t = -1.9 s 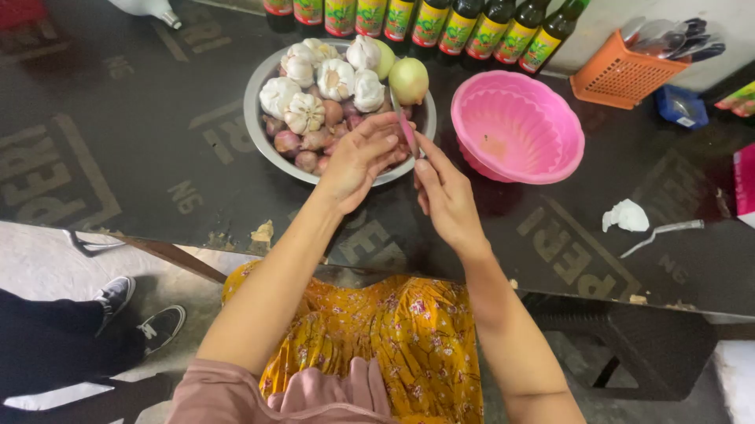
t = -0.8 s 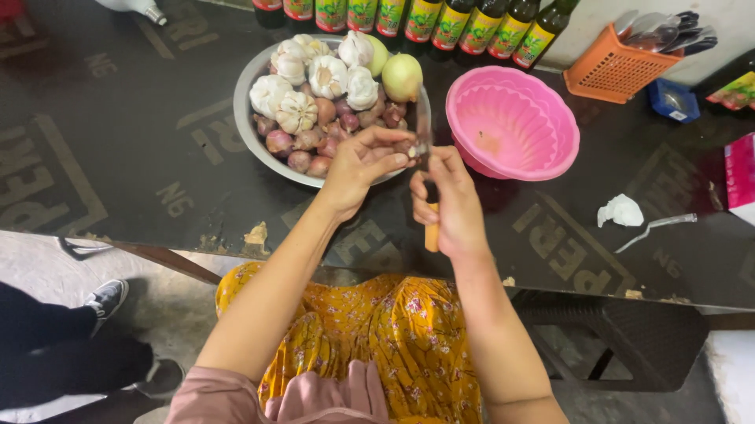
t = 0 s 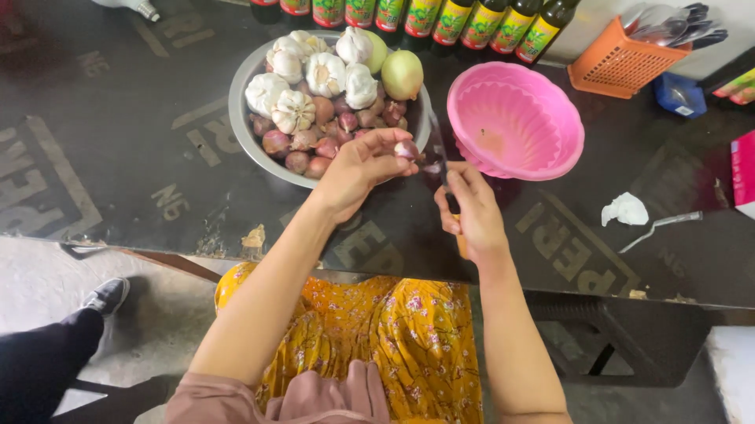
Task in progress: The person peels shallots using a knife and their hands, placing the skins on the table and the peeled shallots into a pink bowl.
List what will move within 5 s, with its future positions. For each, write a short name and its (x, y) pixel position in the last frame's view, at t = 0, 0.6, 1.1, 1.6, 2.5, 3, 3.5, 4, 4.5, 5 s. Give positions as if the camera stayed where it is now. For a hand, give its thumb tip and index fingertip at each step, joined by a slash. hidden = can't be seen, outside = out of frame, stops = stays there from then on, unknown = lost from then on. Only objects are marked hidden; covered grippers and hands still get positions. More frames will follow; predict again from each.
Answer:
knife with orange handle: (444, 177) (429, 162) (430, 150) (425, 154) (421, 157) (432, 137) (423, 159) (443, 170) (426, 137) (427, 150)
small purple shallot: (406, 151) (416, 137) (420, 132) (417, 141) (412, 152) (422, 153) (412, 141) (416, 150) (417, 142) (409, 146)
left hand: (401, 155)/(407, 138) (413, 144)/(417, 126) (415, 139)/(417, 116) (414, 150)/(416, 133) (415, 159)/(414, 140) (422, 167)/(419, 127) (412, 149)/(414, 128) stops
right hand: (453, 174)/(438, 170) (434, 177)/(430, 141) (434, 164)/(432, 128) (431, 171)/(429, 144) (428, 176)/(424, 146) (446, 161)/(434, 140) (433, 178)/(439, 138) (449, 163)/(428, 148) (440, 158)/(427, 140) (434, 165)/(423, 143)

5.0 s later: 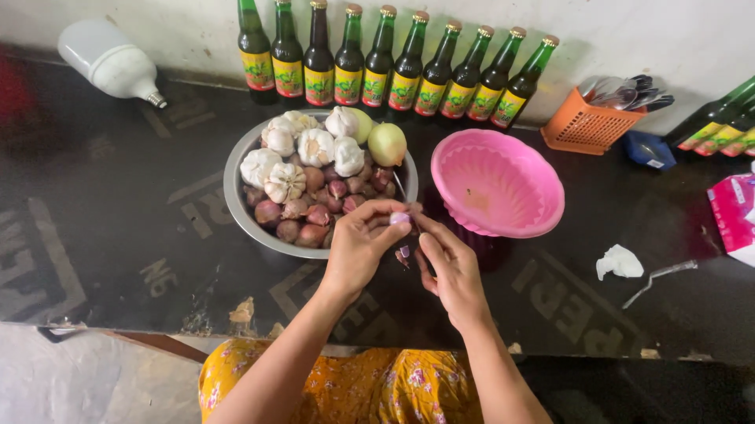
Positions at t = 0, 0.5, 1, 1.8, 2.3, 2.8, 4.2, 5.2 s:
left hand: (406, 226)/(404, 208) (404, 225)/(403, 205) (401, 224)/(403, 206) (399, 226)/(399, 198) (398, 217)/(400, 200) (404, 222)/(407, 205) (406, 224)/(409, 201) (399, 207)/(400, 205)
right hand: (424, 238)/(413, 217) (430, 238)/(420, 207) (420, 242)/(423, 204) (433, 230)/(418, 208) (424, 237)/(417, 213) (423, 240)/(417, 218) (430, 234)/(420, 214) (432, 243)/(430, 210)

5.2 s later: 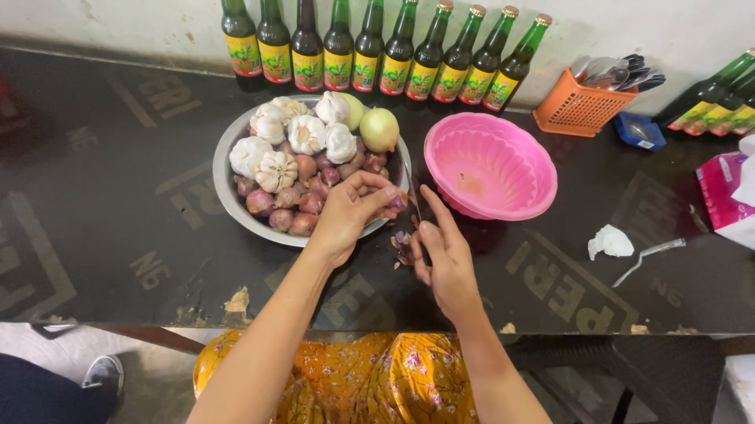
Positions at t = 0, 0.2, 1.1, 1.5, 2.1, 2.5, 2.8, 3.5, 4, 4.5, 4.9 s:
knife with orange handle: (418, 212) (404, 212) (411, 209) (410, 193) (434, 218) (430, 215) (430, 202) (482, 167) (385, 209) (386, 206) (383, 199)
small purple shallot: (398, 201) (392, 199) (396, 195) (403, 204) (396, 199) (392, 199) (403, 209) (483, 182) (494, 178) stops
reddish-pink shallot: hidden hidden hidden hidden hidden hidden hidden hidden (372, 182) (374, 195) (378, 196)
left hand: (391, 190)/(392, 188) (386, 186)/(388, 191) (393, 196)/(394, 184) (398, 205)/(404, 194) (392, 196)/(403, 184) (393, 198)/(390, 171) (408, 231)/(393, 169) (328, 185)/(332, 170) (374, 192)/(377, 171) (378, 202)/(372, 185) (379, 207)/(373, 191)
right hand: (424, 225)/(422, 192) (410, 229)/(407, 195) (417, 224)/(423, 192) (418, 211)/(419, 210) (442, 208)/(429, 226) (431, 207)/(411, 216) (407, 211)/(404, 205) (465, 183)/(480, 161) (391, 224)/(389, 191) (389, 220)/(390, 189) (385, 211)/(386, 204)

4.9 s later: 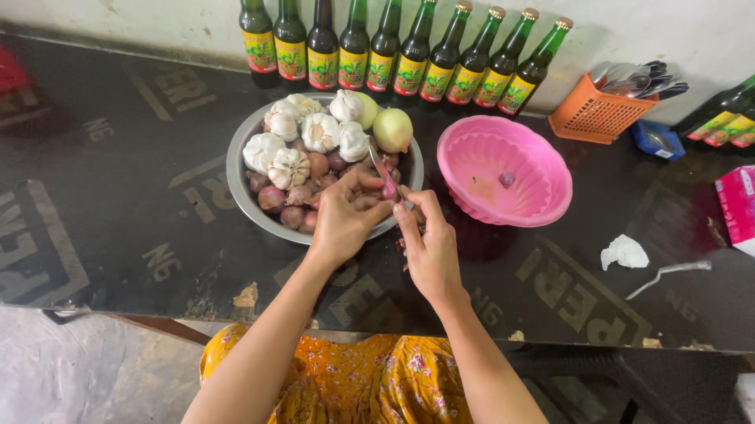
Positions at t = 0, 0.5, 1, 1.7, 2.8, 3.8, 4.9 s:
knife with orange handle: (395, 194) (420, 212) (435, 207) (410, 194) (411, 191) (447, 192) (407, 207)
left hand: (391, 202)/(385, 187) (393, 196)/(400, 177) (384, 187)/(397, 180) (396, 195)/(400, 181) (400, 204)/(397, 181) (390, 187)/(396, 176) (392, 198)/(400, 179)
right hand: (397, 207)/(398, 200) (434, 195)/(425, 211) (447, 194)/(441, 210) (415, 212)/(413, 183) (414, 208)/(408, 195) (452, 198)/(441, 195) (409, 221)/(408, 192)

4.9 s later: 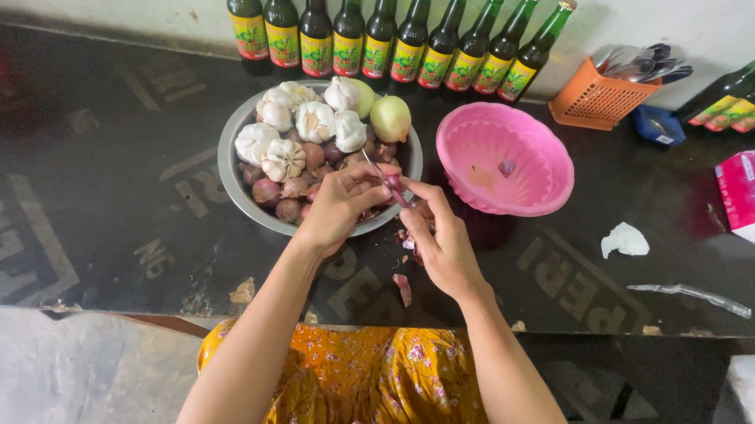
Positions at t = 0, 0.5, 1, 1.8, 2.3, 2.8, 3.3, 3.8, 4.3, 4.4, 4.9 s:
knife with orange handle: (402, 200) (410, 179) (406, 192) (422, 195) (420, 193) (414, 197) (403, 208) (420, 194) (416, 196) (410, 204) (425, 196)
left hand: (387, 191)/(395, 171) (393, 194)/(397, 176) (393, 193)/(393, 180) (395, 204)/(390, 173) (394, 208)/(391, 169) (393, 201)/(397, 168) (393, 205)/(393, 174) (398, 206)/(400, 178) (392, 197)/(397, 173) stops
right hand: (404, 214)/(403, 184) (418, 200)/(410, 183) (413, 210)/(405, 188) (430, 207)/(416, 187) (427, 208)/(415, 183) (422, 213)/(412, 192) (406, 224)/(404, 189) (425, 210)/(417, 183) (422, 214)/(415, 183) (416, 221)/(415, 184) (432, 210)/(420, 185)

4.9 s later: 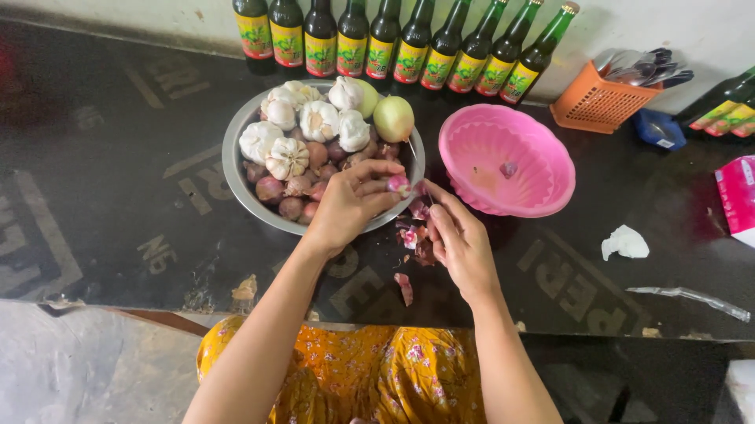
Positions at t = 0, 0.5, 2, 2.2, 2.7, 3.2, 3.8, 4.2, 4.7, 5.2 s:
knife with orange handle: (428, 196) (408, 207) (447, 189) (453, 194) (442, 199) (438, 210) (440, 206) (507, 180) (486, 181) (447, 199)
reddish-pink shallot: (399, 184) (398, 187) (401, 189) (397, 187) (401, 206) (393, 206) (414, 206) (488, 174) (464, 172) (464, 172)
left hand: (398, 199)/(400, 171) (398, 199)/(397, 174) (393, 198)/(405, 177) (392, 197)/(402, 180) (395, 203)/(404, 150) (392, 200)/(404, 170) (413, 212)/(405, 160) (322, 174)/(324, 163) (366, 174)/(360, 143) (367, 186)/(363, 167)
right hand: (435, 210)/(423, 185) (412, 224)/(413, 186) (450, 198)/(441, 180) (437, 211)/(432, 220) (415, 209)/(419, 210) (444, 204)/(429, 197) (407, 225)/(407, 200) (482, 184)/(495, 174) (476, 195)/(475, 179) (439, 219)/(432, 198)

